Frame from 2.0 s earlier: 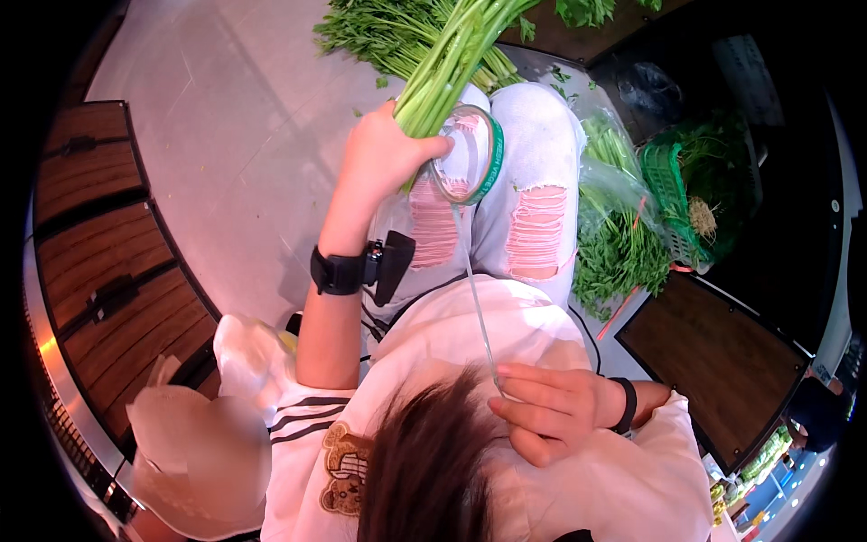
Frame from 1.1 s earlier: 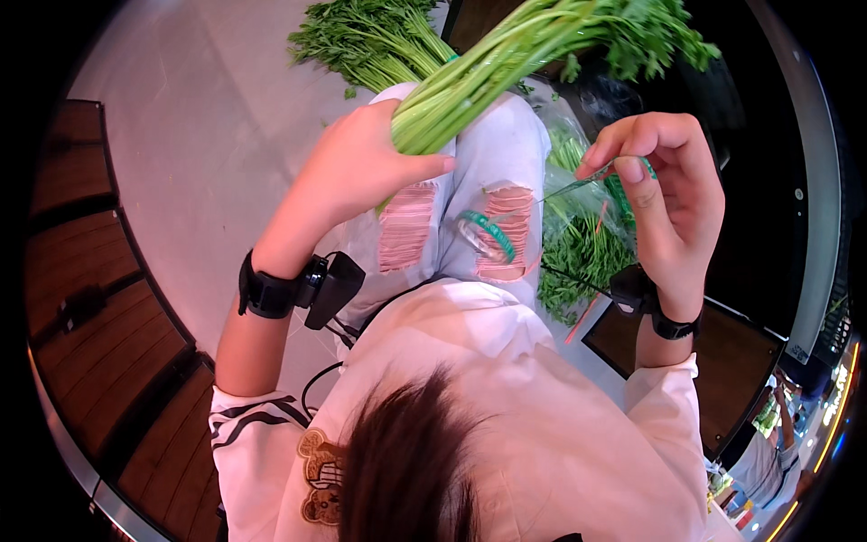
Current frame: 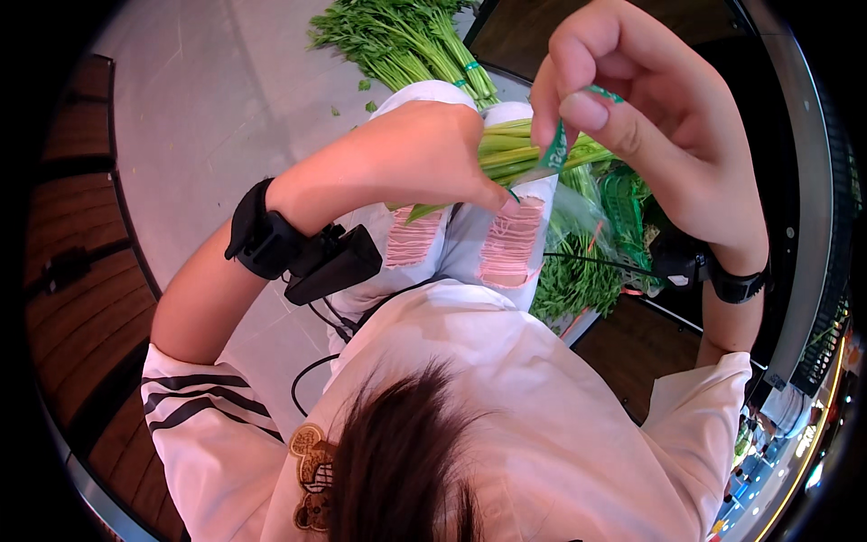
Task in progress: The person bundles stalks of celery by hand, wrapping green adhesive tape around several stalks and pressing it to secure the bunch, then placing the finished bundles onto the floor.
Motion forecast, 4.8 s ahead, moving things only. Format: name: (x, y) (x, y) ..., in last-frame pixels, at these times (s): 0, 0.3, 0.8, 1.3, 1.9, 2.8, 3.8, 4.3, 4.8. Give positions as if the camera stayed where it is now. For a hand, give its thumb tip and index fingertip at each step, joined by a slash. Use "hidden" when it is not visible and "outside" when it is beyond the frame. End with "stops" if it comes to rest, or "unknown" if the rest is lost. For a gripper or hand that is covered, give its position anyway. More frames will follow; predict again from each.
celery bunch: (576, 146) (585, 139) (579, 195) (581, 167) (542, 132) (428, 29) (424, 7) (493, 90) (573, 243)
green tape roll: hidden hidden hidden (475, 209) (446, 187) hidden (459, 177) (469, 208) (476, 230)
left hand: (502, 213)/(464, 158) (493, 203)/(459, 161) (459, 204)/(460, 162) (456, 186)/(493, 99) (416, 167)/(425, 112) (406, 188)/(393, 146) (410, 241)/(436, 139) (452, 261)/(507, 181) (495, 314)/(499, 253)
right hand: (580, 129)/(556, 68) (544, 61)/(538, 45) (483, 95)/(493, 97) (479, 87)/(484, 84) (561, 113)/(578, 72) (435, 187)/(439, 185) (433, 186)/(453, 160) (483, 181)/(496, 145) (539, 188)/(536, 184)

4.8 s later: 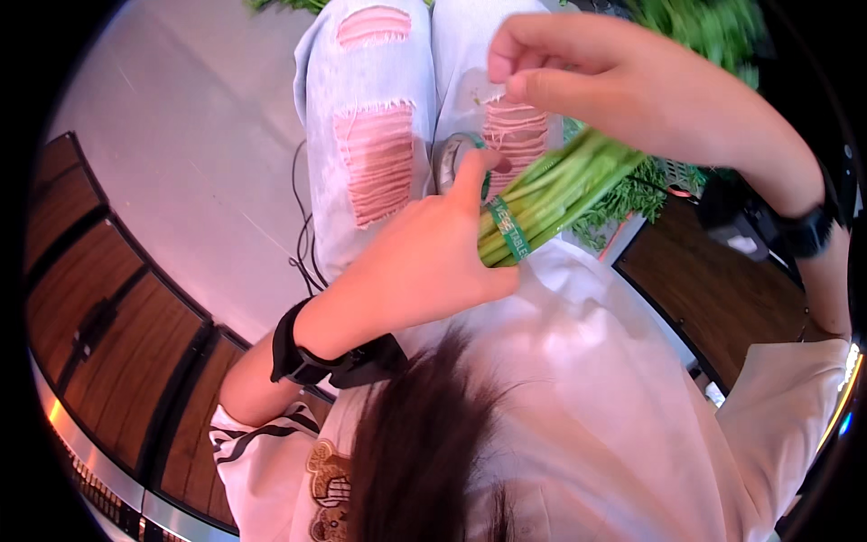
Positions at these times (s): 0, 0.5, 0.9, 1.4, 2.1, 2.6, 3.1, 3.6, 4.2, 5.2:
celery bunch: (596, 163) (558, 252) (522, 212) (566, 117) (567, 31) (573, 41) outside outside outside (507, 37)
green tape roll: (461, 165) (436, 203) (444, 111) (493, 307) (533, 180) (526, 210) (515, 151) (502, 151) (472, 127) (487, 150)
left hand: (504, 272)/(498, 188) (451, 279)/(461, 263) (438, 233)/(428, 203) (455, 195)/(426, 144) (453, 114)/(429, 49) (445, 123)/(418, 54) (454, 114)/(390, 61) (455, 143)/(410, 90) (420, 149)/(427, 62) (420, 218)/(421, 146)
right hand: (525, 95)/(523, 89) (431, 211)/(442, 204) (459, 140)/(459, 136) (553, 412)/(576, 341) (507, 214)/(514, 134) (507, 143)/(489, 180) (496, 136)/(498, 159) (469, 140)/(475, 139) (441, 150)/(411, 98) (462, 159)/(421, 114)

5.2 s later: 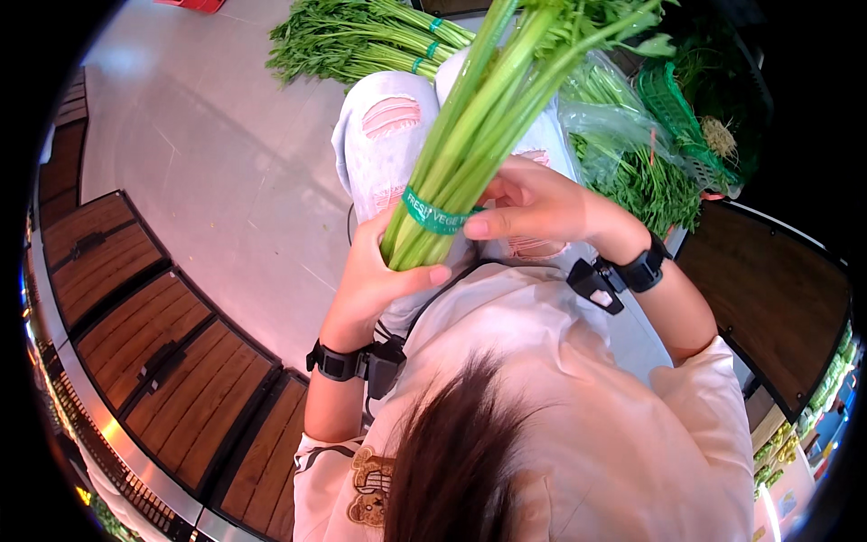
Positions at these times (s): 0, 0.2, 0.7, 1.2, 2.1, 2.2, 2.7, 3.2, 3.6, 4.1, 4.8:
celery bunch: (490, 102) (500, 104) (411, 89) (400, 100) (427, 115) (439, 113) (427, 98) (435, 105) (416, 115) (405, 122) (408, 139)
green tape roll: (490, 207) (491, 200) (440, 182) (419, 200) (433, 208) (460, 238) (440, 224) (445, 221) (439, 214) (443, 229) (457, 235)
left hand: (445, 271)/(442, 208) (438, 278)/(438, 204) (384, 272)/(390, 210) (378, 254)/(360, 223) (357, 301)/(392, 259) (375, 284)/(382, 242) (380, 257)/(362, 204) (387, 300)/(375, 234) (383, 289)/(377, 215) (424, 249)/(403, 202) (423, 242)/(413, 215)
right hand: (468, 221)/(435, 185) (467, 238)/(425, 191) (416, 220)/(400, 217) (385, 218)/(377, 208) (410, 245)/(403, 259) (409, 235)/(404, 249) (403, 226)/(391, 213) (430, 245)/(391, 225) (420, 247)/(384, 220) (420, 244)/(411, 214) (441, 259)/(434, 253)

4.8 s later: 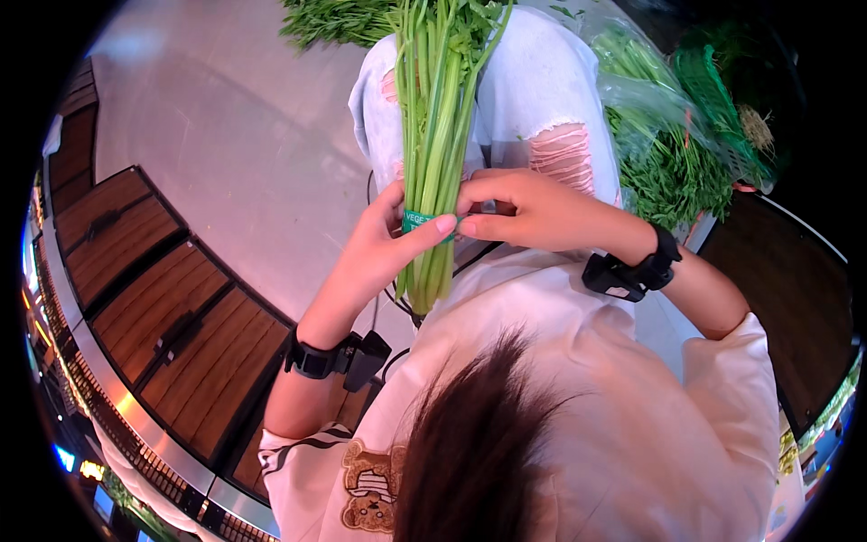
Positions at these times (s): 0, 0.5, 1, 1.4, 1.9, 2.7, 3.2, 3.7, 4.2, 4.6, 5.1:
celery bunch: (436, 102) (437, 110) (475, 146) (520, 142) (182, 161) (337, 31) (241, 5) outside outside outside outside
green tape roll: (488, 209) (500, 228) (556, 323) (583, 306) (607, 290) (396, 159) (460, 48) outside outside outside outside
left hand: (451, 215)/(440, 184) (473, 225)/(463, 194) (465, 344)/(480, 295) (442, 383)/(460, 332) (211, 254)/(231, 225) (355, 154)/(357, 67) outside outside outside (437, 14)/outside outside
right hand: (469, 233)/(461, 227) (471, 238)/(460, 234) (527, 329)/(529, 325) (538, 353)/(535, 348) (577, 245)/(594, 259) (367, 198)/(374, 136) (425, 93)/(444, 25) (475, 10)/outside (479, 28)/outside (483, 27)/outside outside

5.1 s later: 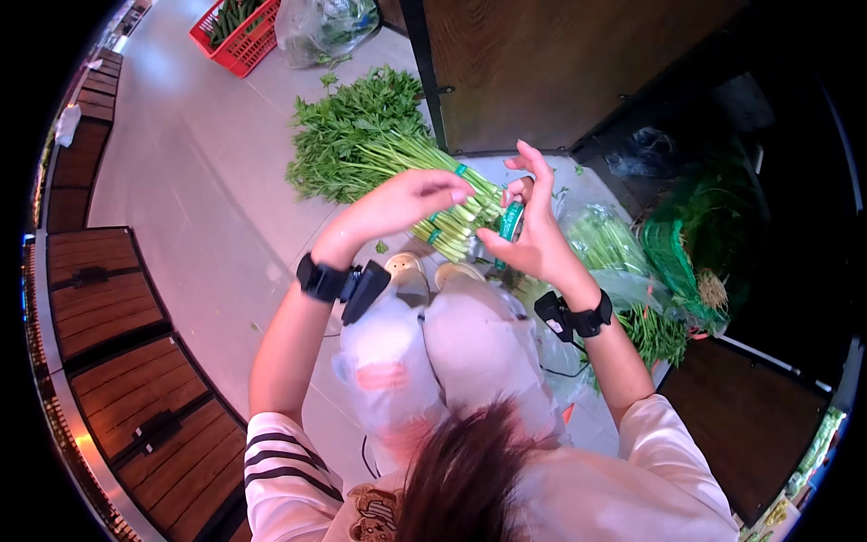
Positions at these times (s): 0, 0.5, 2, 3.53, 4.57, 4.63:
green tape roll: (511, 228) (501, 371) (435, 187) (438, 225) stops
clear plastic bag: (610, 264) (610, 264) (586, 268) (577, 270) (607, 268) (594, 262)
left hand: (459, 200)/(467, 186) (490, 369)/(506, 318) (430, 190)/(437, 177) (426, 207)/(431, 193) (577, 302)/(582, 296) (564, 291)/(573, 285)
right hand: (485, 232)/(517, 149) (466, 346)/(541, 288) (605, 253)/(614, 239) (586, 246)/(593, 235) (618, 315)/(622, 301) (619, 318)/(621, 304)

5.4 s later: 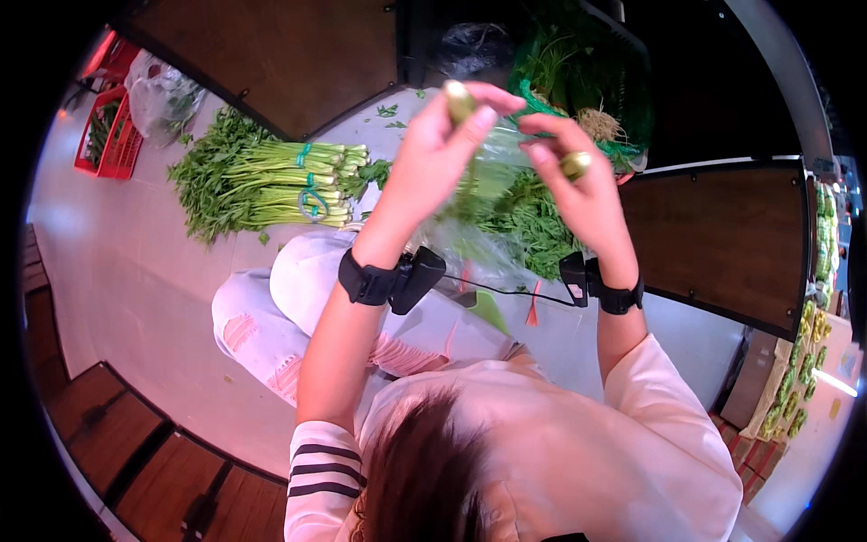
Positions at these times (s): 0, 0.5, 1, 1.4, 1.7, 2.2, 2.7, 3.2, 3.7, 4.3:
clear plastic bag: (488, 196) (488, 196) (488, 196) (488, 196) (442, 170) (447, 181) (456, 158) (439, 160) stops
pair of celery stalks: (469, 156) (343, 137) (244, 188) (264, 194) (227, 168) (287, 162) (308, 160) (310, 156) (327, 162) (342, 157)
single celery stalk: hidden hidden hidden hidden hidden hidden hidden (433, 204) (464, 182) (565, 164)
left hand: (492, 109)/(507, 99) (414, 115)/(347, 64) (141, 142)/(165, 144) (200, 138)/(194, 154) (154, 154)/(161, 167) (244, 116)/(249, 124) (286, 107)/(287, 116) (298, 105)/(295, 116) (345, 130)/(339, 136) (373, 102)/(366, 118)
right hand: (536, 149)/(531, 128) (443, 97)/(341, 50) (276, 206)/(270, 159) (291, 209)/(282, 173) (456, 202)/(450, 204) (451, 131)/(456, 137) (406, 200)/(410, 195) (439, 201)/(436, 188) (472, 180)/(476, 173) (632, 99)/(625, 79)

